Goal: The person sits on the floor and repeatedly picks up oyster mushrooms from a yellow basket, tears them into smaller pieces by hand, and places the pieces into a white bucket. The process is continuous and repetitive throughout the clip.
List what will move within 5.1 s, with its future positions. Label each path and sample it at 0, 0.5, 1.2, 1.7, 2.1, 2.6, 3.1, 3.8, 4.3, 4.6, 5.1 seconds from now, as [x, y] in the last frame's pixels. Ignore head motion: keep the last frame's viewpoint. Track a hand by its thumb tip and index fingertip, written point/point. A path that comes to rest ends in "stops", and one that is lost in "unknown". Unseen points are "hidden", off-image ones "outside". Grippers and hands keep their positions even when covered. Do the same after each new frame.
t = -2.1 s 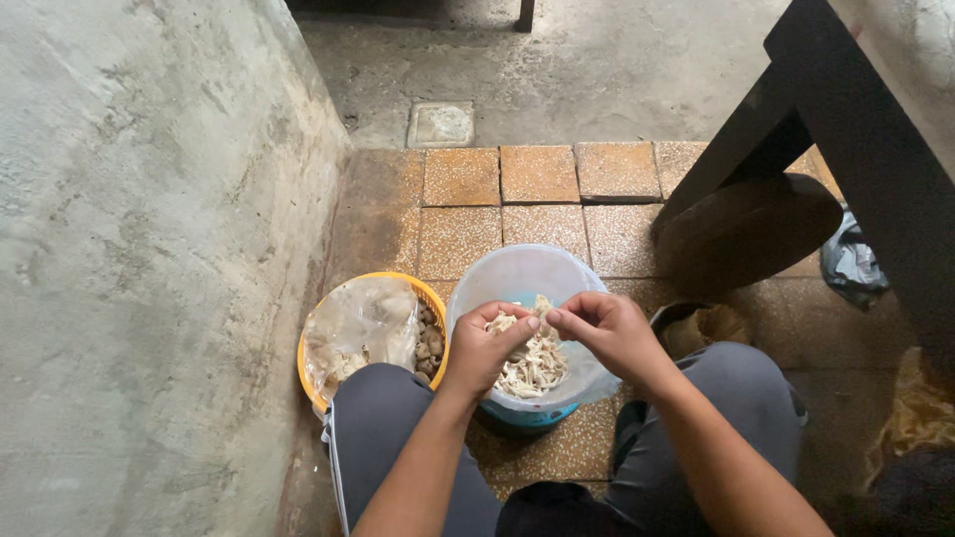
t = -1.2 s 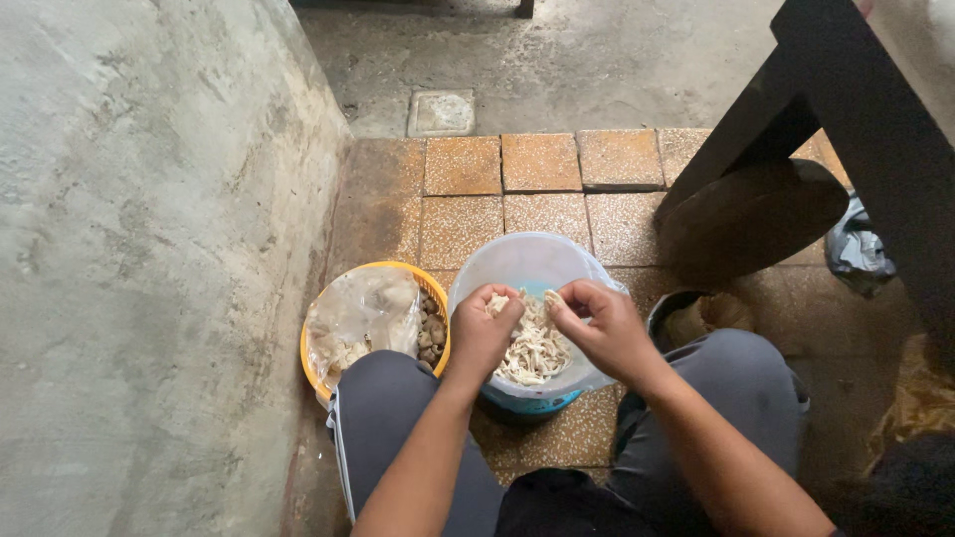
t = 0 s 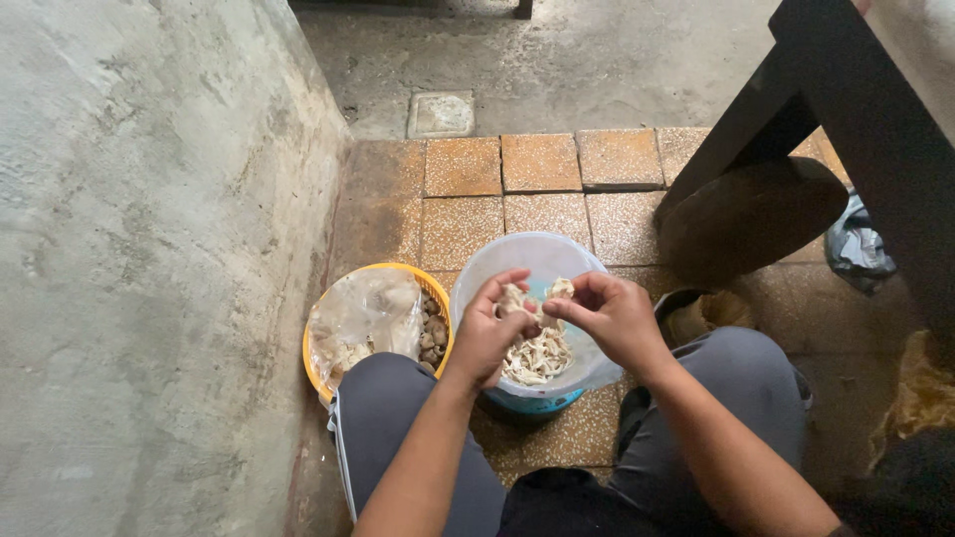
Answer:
left hand: [526, 309]/[523, 275] [515, 302]/[520, 282] [529, 307]/[530, 302] [546, 320]/[548, 307] [524, 302]/[524, 299] [531, 305]/[531, 301] [521, 295]/[521, 291] [540, 309]/[541, 302] [534, 316]/[528, 283] [538, 324]/[523, 267] [541, 318]/[535, 277]
right hand: [552, 308]/[561, 302] [550, 312]/[544, 311] [550, 314]/[552, 312] [558, 310]/[559, 308] [573, 297]/[572, 296] [555, 308]/[553, 310] [549, 320]/[552, 322] [551, 306]/[548, 306] [568, 310]/[566, 294] [554, 316]/[550, 299] [549, 318]/[550, 305]

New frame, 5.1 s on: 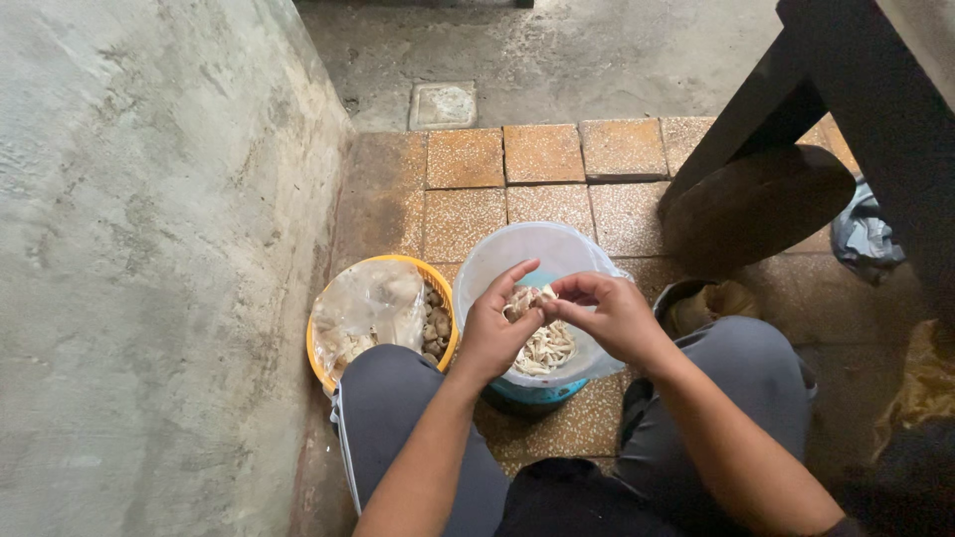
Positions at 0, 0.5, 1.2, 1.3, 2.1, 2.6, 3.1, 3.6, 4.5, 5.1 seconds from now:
pale oyster mushroom clump: [524, 301] [499, 289] [505, 291] [512, 298] [523, 309] [524, 308] [509, 298] [504, 297] [515, 298] [493, 289]
left hand: [542, 309]/[537, 268] [506, 286]/[507, 264] [526, 293]/[521, 276] [534, 300]/[531, 278] [549, 314]/[545, 304] [544, 310]/[543, 306] [530, 296]/[530, 286] [528, 294]/[525, 292] [538, 304]/[527, 267] [516, 289]/[500, 264]
right hand: [551, 309]/[551, 296] [567, 288]/[554, 283] [571, 283]/[576, 257] [563, 288]/[564, 266] [557, 313]/[552, 270] [554, 314]/[560, 276] [558, 301]/[560, 285] [558, 299]/[563, 295] [547, 311]/[555, 302] [572, 297]/[570, 283]

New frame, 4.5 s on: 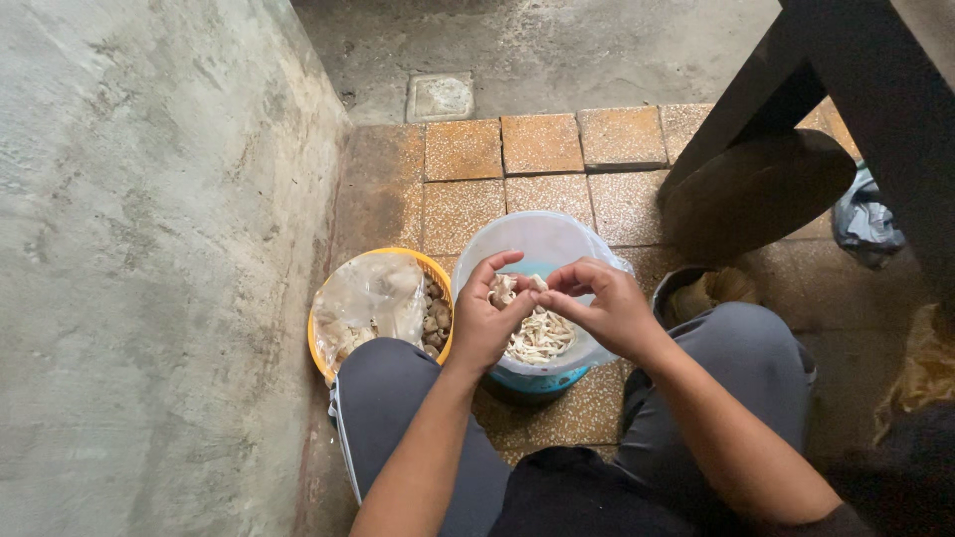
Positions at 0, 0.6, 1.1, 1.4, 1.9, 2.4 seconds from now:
pale oyster mushroom clump: [512, 288] [490, 280] [494, 282] [498, 282] [496, 286] [490, 283]
left hand: [535, 294]/[523, 257] [513, 279]/[497, 255] [517, 278]/[503, 257] [525, 285]/[500, 245] [527, 285]/[506, 248] [522, 279]/[500, 251]
right hand: [543, 301]/[552, 291] [568, 287]/[566, 273] [544, 294]/[545, 294] [550, 287]/[547, 284] [561, 278]/[568, 281] [560, 275]/[566, 279]

